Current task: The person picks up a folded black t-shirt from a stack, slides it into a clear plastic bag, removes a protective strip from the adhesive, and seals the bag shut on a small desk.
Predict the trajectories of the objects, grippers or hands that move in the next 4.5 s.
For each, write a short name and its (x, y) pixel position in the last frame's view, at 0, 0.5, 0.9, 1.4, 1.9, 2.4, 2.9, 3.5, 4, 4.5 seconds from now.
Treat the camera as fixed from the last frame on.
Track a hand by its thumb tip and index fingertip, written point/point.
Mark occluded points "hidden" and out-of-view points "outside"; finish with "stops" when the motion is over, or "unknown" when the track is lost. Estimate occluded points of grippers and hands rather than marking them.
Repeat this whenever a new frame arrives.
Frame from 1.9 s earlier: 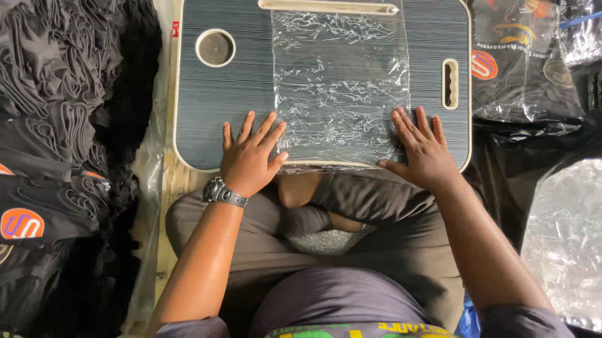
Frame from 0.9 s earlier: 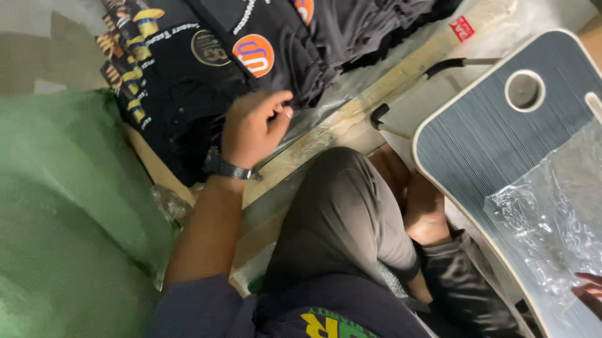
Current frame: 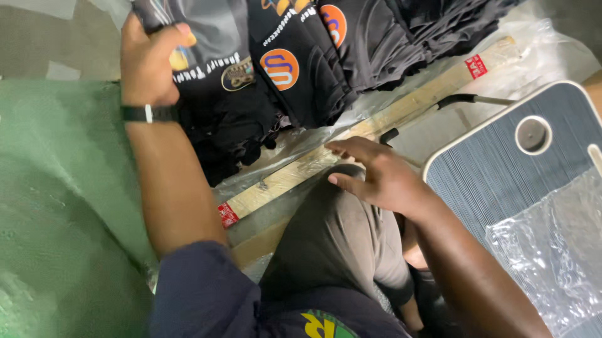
folded black printed t-shirt: (209, 52) (492, 307) outside outside outside outside outside (479, 329) (495, 295) (525, 281)
clear plastic bag: (555, 249) (555, 249) (555, 249) (555, 249) (555, 249) (555, 249) (558, 226) (558, 233) outside outside
left hand: (185, 35)/(171, 27) (515, 336)/(566, 324) outside outside outside outside (472, 255)/(490, 248) (509, 247)/(511, 246) outside outside
right hand: (334, 185)/(330, 152) (494, 324)/(508, 306) outside outside outside outside outside outside outside/(517, 330) (519, 328)/(544, 316)

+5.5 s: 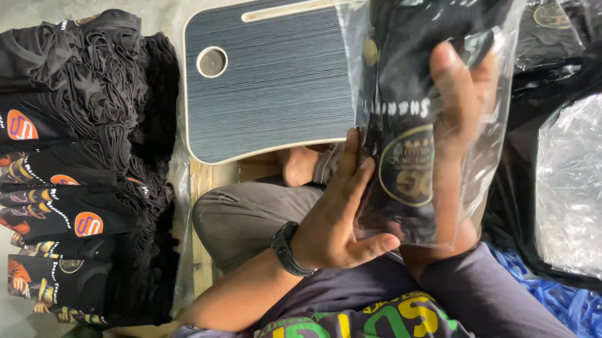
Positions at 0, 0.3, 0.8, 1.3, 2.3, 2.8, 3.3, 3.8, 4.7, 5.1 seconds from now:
folded black printed t-shirt: (414, 117) (327, 99) (299, 117) (299, 116) (319, 82) (314, 87) (319, 87) (320, 82) (317, 78) (321, 70)
clear plastic bag: (433, 113) (365, 83) (319, 98) (317, 93) (322, 78) (319, 87) (320, 87) (322, 82) (318, 82) (321, 70)
left hand: (395, 245)/(369, 167) (298, 163)/(314, 138) (259, 107)/(273, 103) (283, 102)/(285, 108) (284, 45)/(284, 53) (282, 168)/(278, 159) (304, 168)/(303, 172) (331, 167)/(337, 165) (290, 167)/(297, 148) (291, 160)/(288, 159)
right hand: (443, 56)/(467, 11) (308, 53)/(294, 38) (296, 127)/(300, 109) (291, 126)/(292, 116) (331, 128)/(333, 99) (312, 143)/(318, 132) (329, 165)/(327, 124) (313, 143)/(315, 107) (381, 161)/(371, 133) (394, 142)/(393, 134)

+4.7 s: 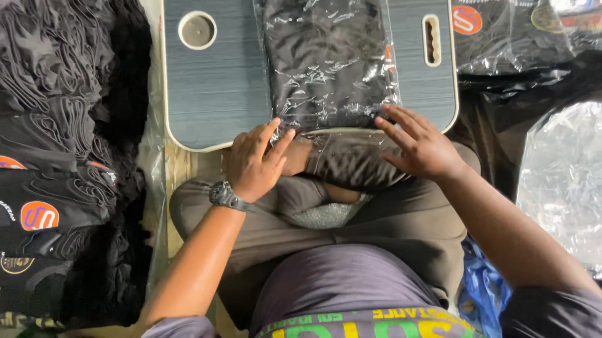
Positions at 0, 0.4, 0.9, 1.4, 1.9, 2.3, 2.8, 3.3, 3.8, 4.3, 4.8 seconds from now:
folded black printed t-shirt: (329, 61) (332, 52) (328, 50) (326, 46) (324, 48) (324, 48) (324, 48) (324, 48) (324, 48) (328, 46) (326, 56)
clear plastic bag: (329, 66) (332, 52) (328, 50) (326, 46) (324, 48) (324, 48) (324, 48) (324, 48) (324, 48) (328, 46) (326, 56)
left hand: (285, 157)/(296, 137) (285, 149)/(283, 148) (277, 125)/(275, 127) (278, 124)/(274, 104) (324, 127)/(312, 96) (321, 126)/(307, 95) (316, 126)/(308, 95) (321, 40)/(304, 6) (318, 44)/(304, 16) (277, 81)/(257, 64) (288, 95)/(262, 63)
right hand: (380, 155)/(376, 125) (394, 136)/(394, 128) (399, 117)/(400, 115) (378, 112)/(376, 93) (358, 145)/(376, 105) (376, 129)/(387, 93) (363, 146)/(367, 121) (319, 38)/outside (317, 42)/(331, 12) (318, 137)/(319, 68) (347, 131)/(327, 109)

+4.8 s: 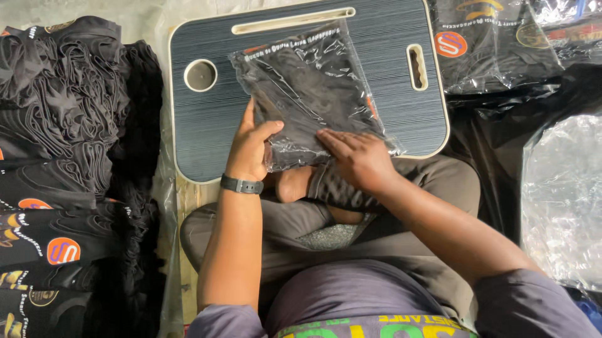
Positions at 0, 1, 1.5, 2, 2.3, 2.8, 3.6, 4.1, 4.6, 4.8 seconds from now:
folded black printed t-shirt: (310, 96) (354, 114) (468, 54) (500, 58) (501, 41) stops
clear plastic bag: (310, 96) (354, 114) (468, 54) (500, 58) (501, 41) stops
clear plastic bag: hidden outside outside outside outside outside (316, 103) (304, 98) (378, 70) (332, 78)
left hand: (282, 129)/(258, 100) (305, 78)/(286, 79) (393, 24)/(387, 13) (454, 50)/(433, 34) (459, 39)/(447, 18) (402, 170)/(414, 142) (219, 165)/(222, 142) (241, 134)/(214, 101) (311, 97)/(296, 67) (293, 131)/(265, 99)
right hand: (341, 158)/(319, 139) (401, 163)/(414, 172) (514, 107)/(522, 106) (513, 105)/(526, 105) (540, 169)/(584, 151) (577, 219)/outside (352, 151)/(317, 157) (357, 118)/(338, 103) (334, 151)/(320, 135) (340, 163)/(335, 123)

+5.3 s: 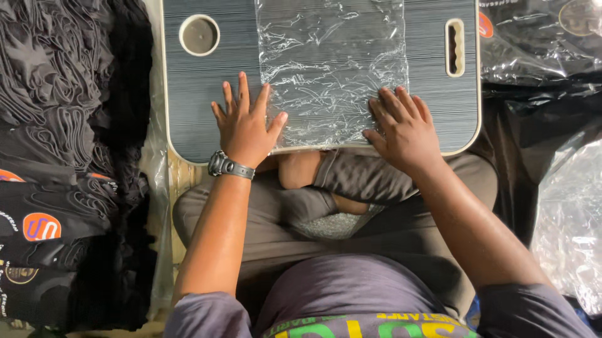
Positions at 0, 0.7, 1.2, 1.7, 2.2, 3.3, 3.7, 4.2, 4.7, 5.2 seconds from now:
clear plastic bag: (334, 70) (334, 70) (284, 90) (337, 68) (332, 76) (349, 53) (347, 52) (342, 66) (367, 22) (337, 72)
left hand: (285, 119)/(267, 91) (276, 110)/(266, 81) (138, 115)/(141, 88) (350, 58)/(345, 25) (347, 62)/(346, 27) (333, 65)/(307, 30) (323, 64)/(308, 29) (317, 62)/(324, 31) outside (294, 57)/(283, 28)
right hand: (365, 138)/(372, 105) (344, 161)/(352, 122) (340, 146)/(333, 126) (366, 157)/(357, 149) (376, 152)/(386, 118) (389, 137)/(405, 105) (392, 138)/(405, 110) (424, 64)/(459, 40) (407, 57)/(393, 46) (311, 163)/(306, 124)

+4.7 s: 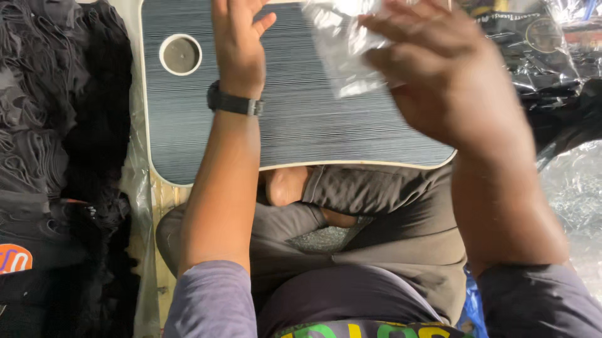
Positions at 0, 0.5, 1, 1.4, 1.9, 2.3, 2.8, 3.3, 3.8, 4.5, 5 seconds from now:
clear plastic bag: (348, 42) (320, 85) (320, 94) (320, 93) (322, 105) (322, 97) (319, 92) (320, 94) (329, 101) (315, 89) (316, 88)
left hand: outside (277, 72)/(264, 43) (280, 71)/(266, 41) (291, 74)/(265, 40) (290, 75)/(264, 39) (289, 74)/(263, 40) (288, 76)/(261, 44) (289, 76)/(262, 42) (290, 76)/(263, 42) (292, 152)/(289, 127) (294, 181)/(289, 128)
right hand: (389, 76)/(374, 66) (298, 177)/(292, 138) (340, 152)/(341, 141) (340, 154)/(347, 151) (365, 188)/(356, 182) (399, 156)/(396, 141) (385, 148)/(379, 143) (385, 139)/(383, 139) (405, 200)/(407, 197) (326, 159)/(333, 100) (346, 182)/(332, 115)

